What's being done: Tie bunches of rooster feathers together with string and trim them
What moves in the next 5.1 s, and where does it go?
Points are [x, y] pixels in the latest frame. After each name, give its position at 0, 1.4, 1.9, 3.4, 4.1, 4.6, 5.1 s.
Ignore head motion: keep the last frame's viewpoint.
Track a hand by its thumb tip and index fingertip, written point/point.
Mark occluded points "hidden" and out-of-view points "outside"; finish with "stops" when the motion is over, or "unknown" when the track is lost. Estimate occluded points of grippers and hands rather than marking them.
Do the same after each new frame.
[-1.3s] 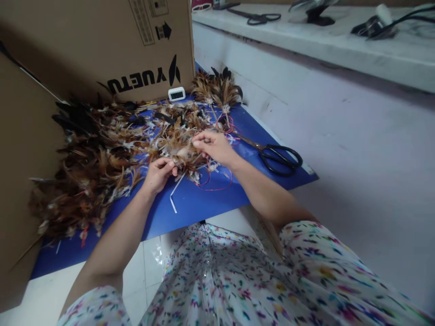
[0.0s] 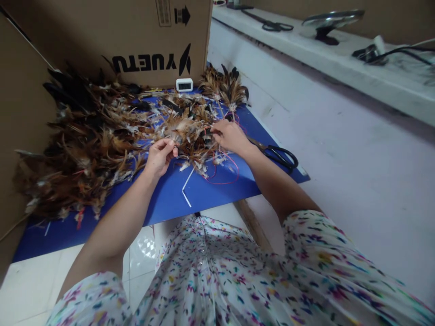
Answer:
small bunch of brown feathers: [179, 131] [171, 128] [172, 130] [180, 131] [181, 131] [183, 133] [191, 142]
white string: [219, 158] [219, 156] [219, 151] [221, 150] [221, 149] [217, 153] [213, 156]
red string: [224, 170] [224, 170] [218, 159] [234, 162] stops
left hand: [179, 142]/[173, 146] [171, 135]/[165, 142] [174, 137]/[168, 144] [178, 139]/[172, 145] [178, 140]/[172, 145] [181, 141]/[174, 148] [190, 152]/[185, 155]
right hand: [216, 136]/[208, 134] [212, 145]/[211, 146] [214, 143]/[216, 144] [221, 139]/[215, 139] [215, 135]/[216, 132] [204, 130]/[208, 126] [193, 144]/[196, 136]

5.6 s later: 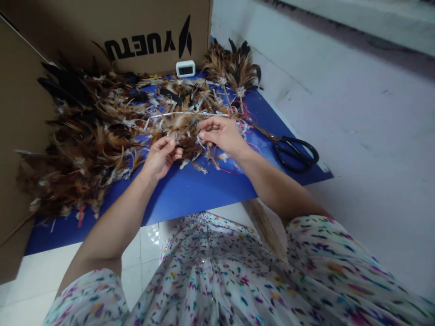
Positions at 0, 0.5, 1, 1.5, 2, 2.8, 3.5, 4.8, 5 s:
small bunch of brown feathers: [185, 130] [195, 142] [194, 139] [188, 136] [187, 135] [187, 135] [188, 135] [176, 126] [176, 128]
white string: [212, 149] [200, 152] [199, 151] [193, 151] [192, 149] [191, 151] [192, 152] [224, 145] [223, 147]
left hand: [181, 139]/[173, 145] [192, 153]/[187, 154] [191, 150]/[185, 154] [188, 147]/[182, 151] [188, 145]/[181, 150] [189, 146]/[182, 151] [190, 148]/[184, 152] [176, 136]/[170, 142] [178, 136]/[169, 145]
right hand: [195, 136]/[200, 129] [192, 148]/[195, 148] [186, 150]/[195, 144] [190, 150]/[190, 150] [191, 146]/[192, 147] [190, 152]/[191, 144] [190, 147]/[195, 148] [224, 132]/[220, 134] [217, 133]/[209, 132]

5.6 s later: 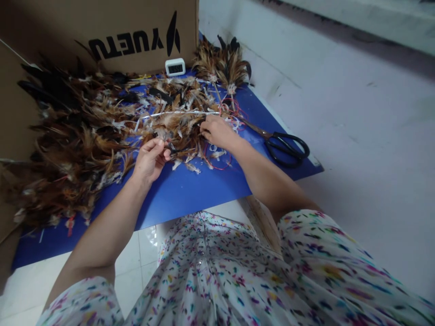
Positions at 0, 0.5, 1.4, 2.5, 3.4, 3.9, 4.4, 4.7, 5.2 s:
small bunch of brown feathers: [167, 128] [166, 129] [169, 128] [178, 134] [174, 134] [175, 132] [181, 134] stops
white string: [216, 151] [216, 151] [217, 145] [202, 154] [200, 150] [198, 145] [198, 157] [190, 157] [194, 155]
left hand: [169, 141]/[160, 148] [169, 140]/[161, 147] [170, 141]/[162, 149] [178, 145]/[170, 152] [176, 146]/[169, 149] [176, 146]/[167, 151] [179, 148]/[171, 154] stops
right hand: [204, 131]/[200, 132] [218, 119]/[211, 118] [214, 133]/[212, 136] [185, 150]/[188, 138] [188, 144]/[188, 136] [194, 132]/[198, 127] [182, 150]/[180, 146] [180, 144]/[186, 146] [179, 141]/[187, 145]

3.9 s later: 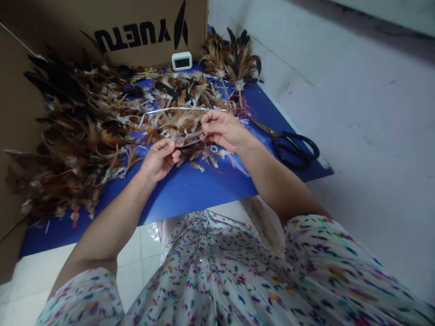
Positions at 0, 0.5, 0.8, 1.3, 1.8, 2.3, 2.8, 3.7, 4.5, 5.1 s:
small bunch of brown feathers: [180, 129] [186, 131] [186, 130] [186, 130] [186, 131] [166, 122] [160, 119] [171, 124] [175, 127] [178, 128]
white string: [204, 142] [203, 155] [195, 155] [199, 153] [197, 153] [210, 139] [212, 140] [214, 142] [217, 145] [217, 146]
red string: [222, 161] [222, 161] [222, 161] [222, 161] [222, 161] [224, 149] [228, 141] [238, 126] [250, 129] [238, 135]
left hand: [180, 143]/[171, 148] [184, 145]/[176, 150] [184, 146]/[176, 150] [185, 144]/[177, 150] [184, 146]/[176, 150] [166, 130]/[159, 140] [162, 128]/[154, 139] [171, 139]/[163, 145] [173, 142]/[167, 145] [177, 144]/[169, 146]
right hand: [200, 129]/[203, 124] [186, 148]/[185, 143] [185, 141]/[191, 143] [184, 138]/[192, 142] [185, 143]/[189, 147] [224, 128]/[221, 126] unknown

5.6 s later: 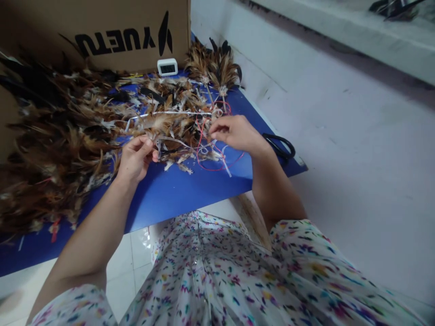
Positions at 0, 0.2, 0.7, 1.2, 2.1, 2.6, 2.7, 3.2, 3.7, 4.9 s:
small bunch of brown feathers: [158, 129] [159, 129] [158, 129] [163, 131] [171, 139] [176, 137] [176, 138] [175, 139] [175, 137] [173, 135]
large black-handled scissors: [275, 145] [275, 145] [275, 145] [275, 145] [275, 145] [275, 145] [275, 145] [260, 140] [264, 141] [219, 201]
white string: [203, 149] [203, 150] [201, 148] [221, 138] [187, 164] [220, 154] [220, 155] [217, 156] stops
red string: [209, 143] [220, 151] stops
left hand: [157, 140]/[149, 145] [156, 138]/[149, 144] [155, 138]/[148, 145] [161, 144]/[152, 149] [169, 157]/[170, 156] [173, 156]/[169, 158] [173, 156]/[168, 158] [173, 154]/[164, 156] [171, 150]/[164, 154] [173, 149]/[165, 154]
right hand: [214, 135]/[211, 136] [210, 150]/[209, 151] [207, 147]/[209, 148] [233, 128]/[236, 125] [170, 156]/[178, 153] [175, 156]/[176, 156] [180, 155]/[180, 155] [267, 146]/[264, 138] [265, 150]/[270, 135] [229, 212]/[211, 192]

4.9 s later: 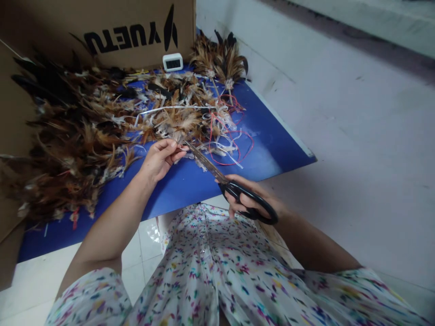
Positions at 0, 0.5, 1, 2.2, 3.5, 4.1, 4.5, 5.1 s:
large black-handled scissors: [231, 187] [226, 188] [225, 188] [217, 187] [212, 186] [212, 189] stops
right hand: [241, 198]/[221, 181] [233, 199]/[216, 183] [233, 199]/[216, 183] [223, 188]/[215, 194] [206, 182]/[203, 189] [203, 185]/[205, 191] stops

